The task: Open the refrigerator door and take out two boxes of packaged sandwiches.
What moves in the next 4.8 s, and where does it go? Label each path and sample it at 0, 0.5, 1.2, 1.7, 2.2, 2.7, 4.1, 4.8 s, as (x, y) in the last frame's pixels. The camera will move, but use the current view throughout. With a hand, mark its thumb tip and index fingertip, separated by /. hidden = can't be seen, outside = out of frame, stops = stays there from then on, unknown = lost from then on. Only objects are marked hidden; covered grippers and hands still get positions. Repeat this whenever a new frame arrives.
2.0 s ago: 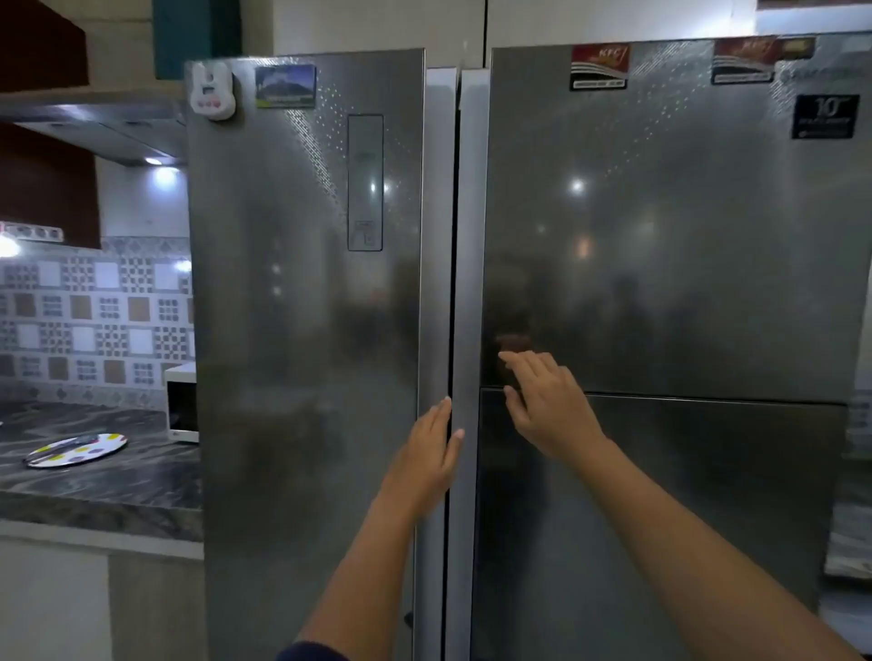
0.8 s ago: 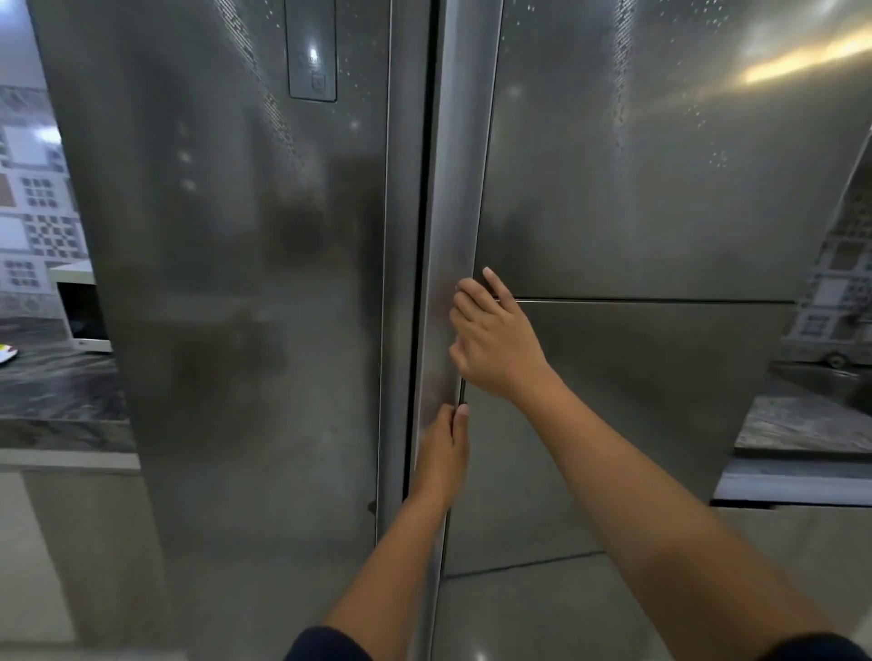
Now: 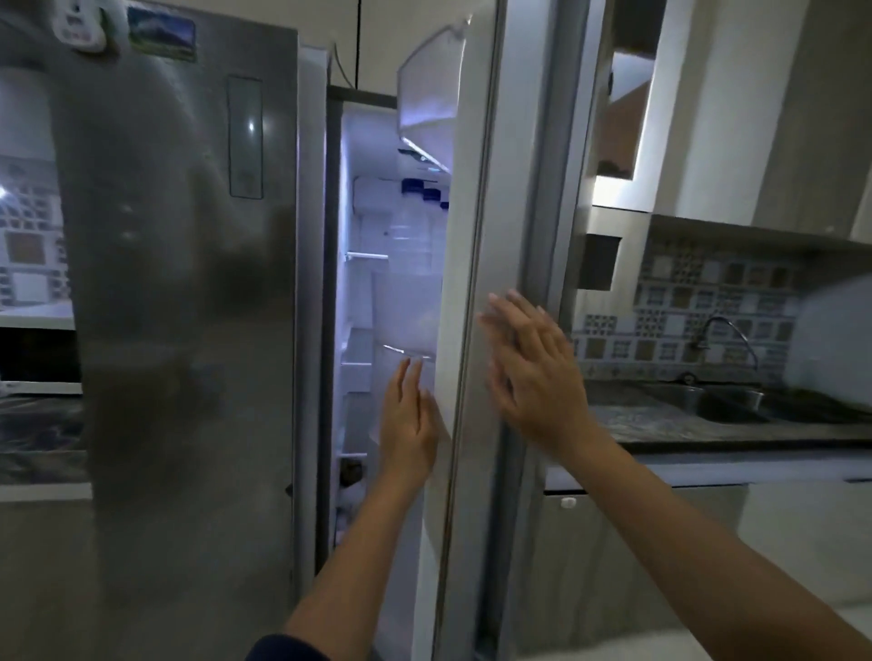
right steel refrigerator door: (511, 361) (579, 399) (645, 397) (680, 391) (691, 376) (654, 361) stops
left hand: (425, 386)/(415, 358) (511, 346)/(497, 304) (663, 356)/(663, 308) (679, 357)/(679, 312) (661, 360)/(663, 322) (478, 360)/(470, 336) (400, 346)/(393, 340) (409, 350)/(399, 339)
right hand: (491, 355)/(482, 309) (585, 387)/(585, 328) (744, 368)/(785, 319) (748, 366)/(777, 316) (730, 375)/(728, 336) (505, 360)/(498, 335) (424, 345)/(430, 341) (426, 348)/(435, 342)

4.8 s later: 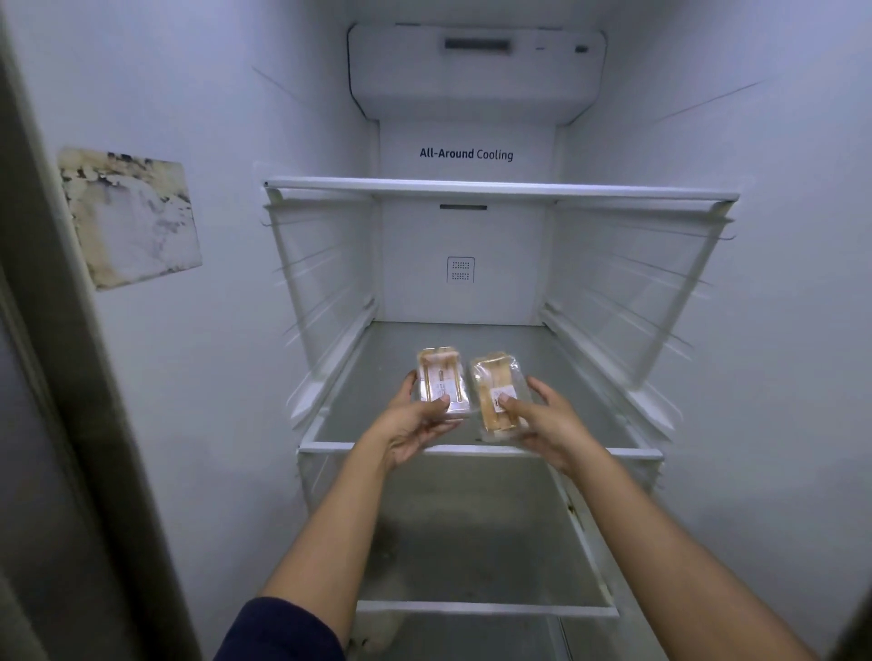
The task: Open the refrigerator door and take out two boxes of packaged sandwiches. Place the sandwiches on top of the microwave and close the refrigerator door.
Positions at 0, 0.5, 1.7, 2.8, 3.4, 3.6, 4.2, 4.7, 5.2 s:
clear plastic sandwich box: (443, 382) (449, 427) hidden hidden outside outside outside outside outside
clear plastic sandwich box: (500, 395) (544, 440) hidden hidden outside outside outside (12, 291) (35, 292)
left hand: (453, 410)/(434, 374) (461, 480)/(420, 402) unknown
right hand: (495, 402)/(515, 378) (540, 462)/(572, 411) unknown

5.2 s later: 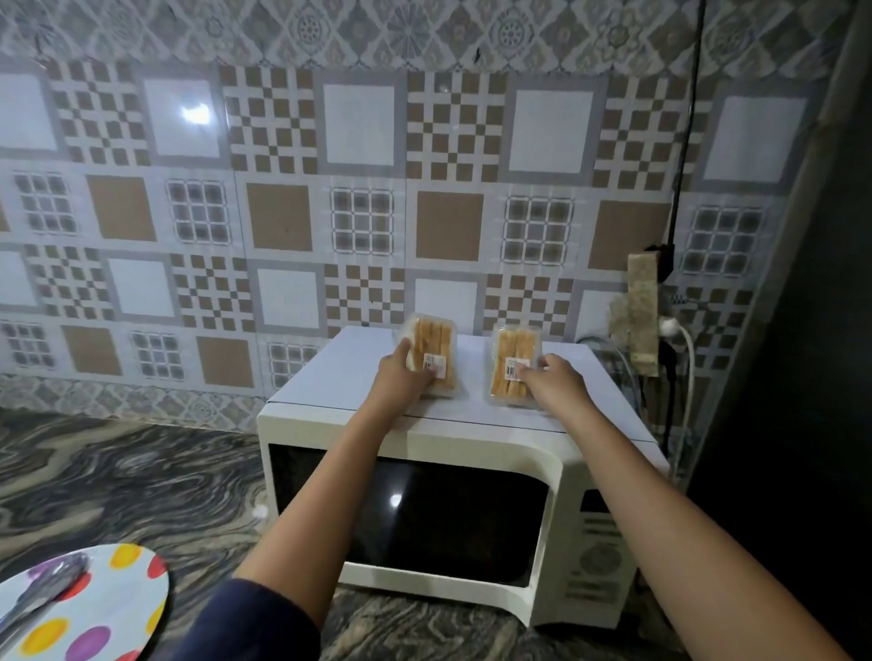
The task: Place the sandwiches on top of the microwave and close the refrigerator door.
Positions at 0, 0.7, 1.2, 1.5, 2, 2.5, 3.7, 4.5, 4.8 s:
clear plastic sandwich box: (432, 354) (432, 355) (430, 357) (423, 365) (376, 391) hidden hidden hidden hidden
left hand: (436, 369)/(416, 344) (429, 368)/(406, 342) (422, 366)/(404, 349) (419, 365)/(415, 345) (584, 622)/(580, 559) unknown
right hand: (518, 361)/(526, 365) (518, 360)/(524, 362) (522, 374)/(527, 365) (542, 398)/(547, 382) outside unknown

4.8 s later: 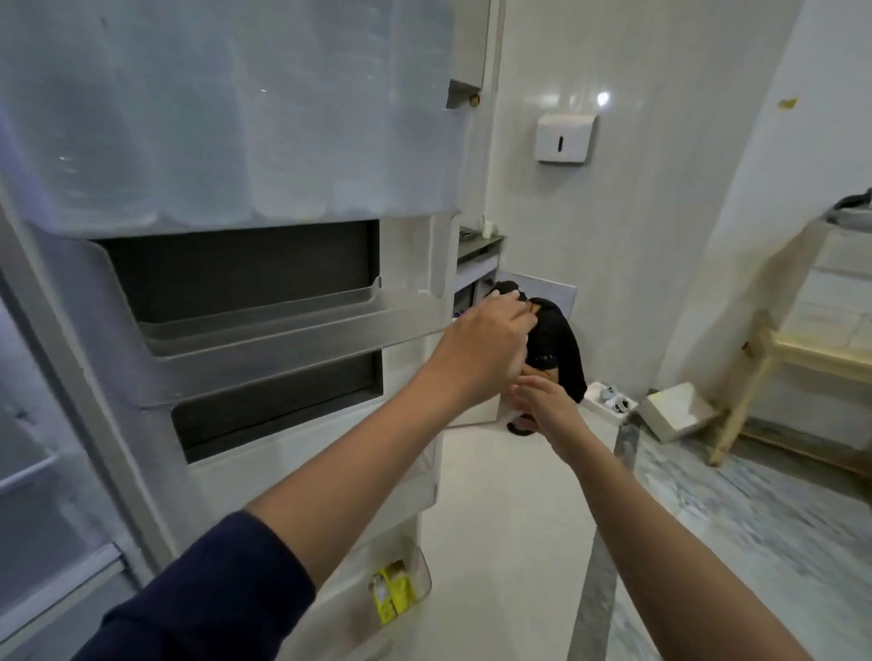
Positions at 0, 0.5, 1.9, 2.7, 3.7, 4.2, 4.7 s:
right steel refrigerator door: (259, 300) (300, 292) (326, 431) hidden outside outside outside
left hand: (515, 335)/(528, 313) (469, 283)/(463, 246) (324, 524)/(350, 448) unknown
right hand: (512, 390)/(504, 384) (443, 279)/(432, 281) (481, 432)/(478, 448) unknown

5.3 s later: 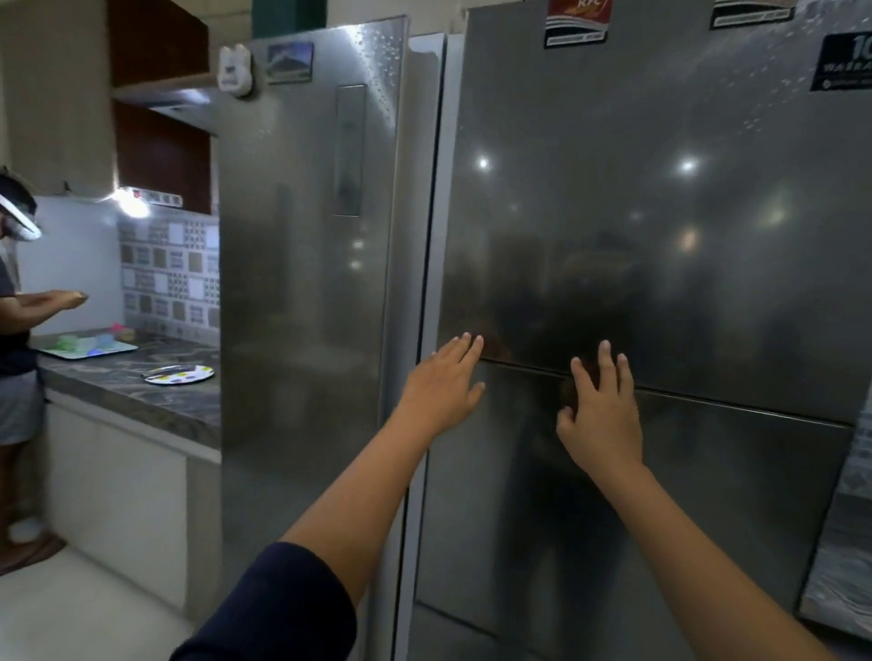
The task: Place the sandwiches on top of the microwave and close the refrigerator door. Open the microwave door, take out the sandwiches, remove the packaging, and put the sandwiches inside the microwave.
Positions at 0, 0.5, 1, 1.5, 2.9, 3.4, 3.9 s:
right steel refrigerator door: (638, 393) (468, 370) hidden hidden hidden hidden hidden
white microwave door with dark window: (247, 351) (247, 351) (247, 351) (247, 351) (273, 354) (279, 360) (274, 366)
left hand: (483, 378)/(477, 329) (175, 404)/(176, 376) (46, 387)/(40, 375) (90, 352)/(86, 346) (304, 349)/(296, 354) (302, 351)/(298, 358) (281, 356)/(279, 364)
right hand: (569, 408)/(577, 358) (272, 416)/(286, 396) (128, 389)/(136, 382) (147, 359)/(153, 358) (323, 338)/(325, 336) stops

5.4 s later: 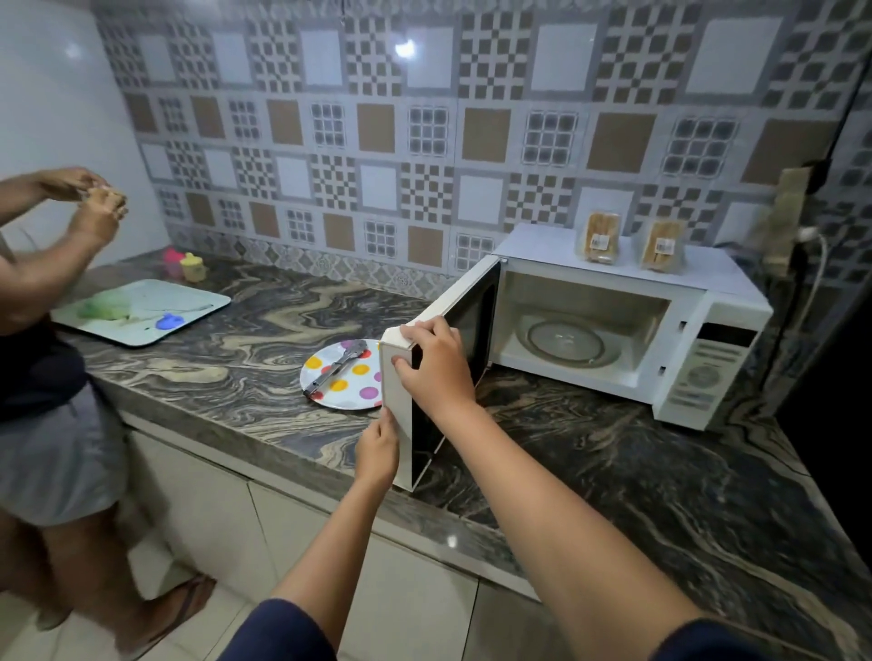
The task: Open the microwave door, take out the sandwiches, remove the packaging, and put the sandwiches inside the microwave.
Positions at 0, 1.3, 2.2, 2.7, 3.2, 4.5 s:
clear plastic sandwich box: (599, 236) (599, 236) (600, 238) (602, 235) (605, 243) (564, 443)
clear plastic sandwich box: (662, 244) (662, 244) (657, 246) (645, 239) (655, 250) (649, 474)
white microwave door with dark window: (447, 361) (399, 364) stops
left hand: (385, 405)/(408, 423) (595, 255)/(592, 250) (613, 241)/(596, 245) (609, 238)/(594, 234) (610, 246)/(593, 239) (566, 454)/(552, 431)
right hand: (399, 352)/(404, 324) (672, 275)/(671, 260) (638, 254)/(654, 248) (660, 245)/(662, 229) (667, 267)/(671, 252) (672, 502)/(683, 487)

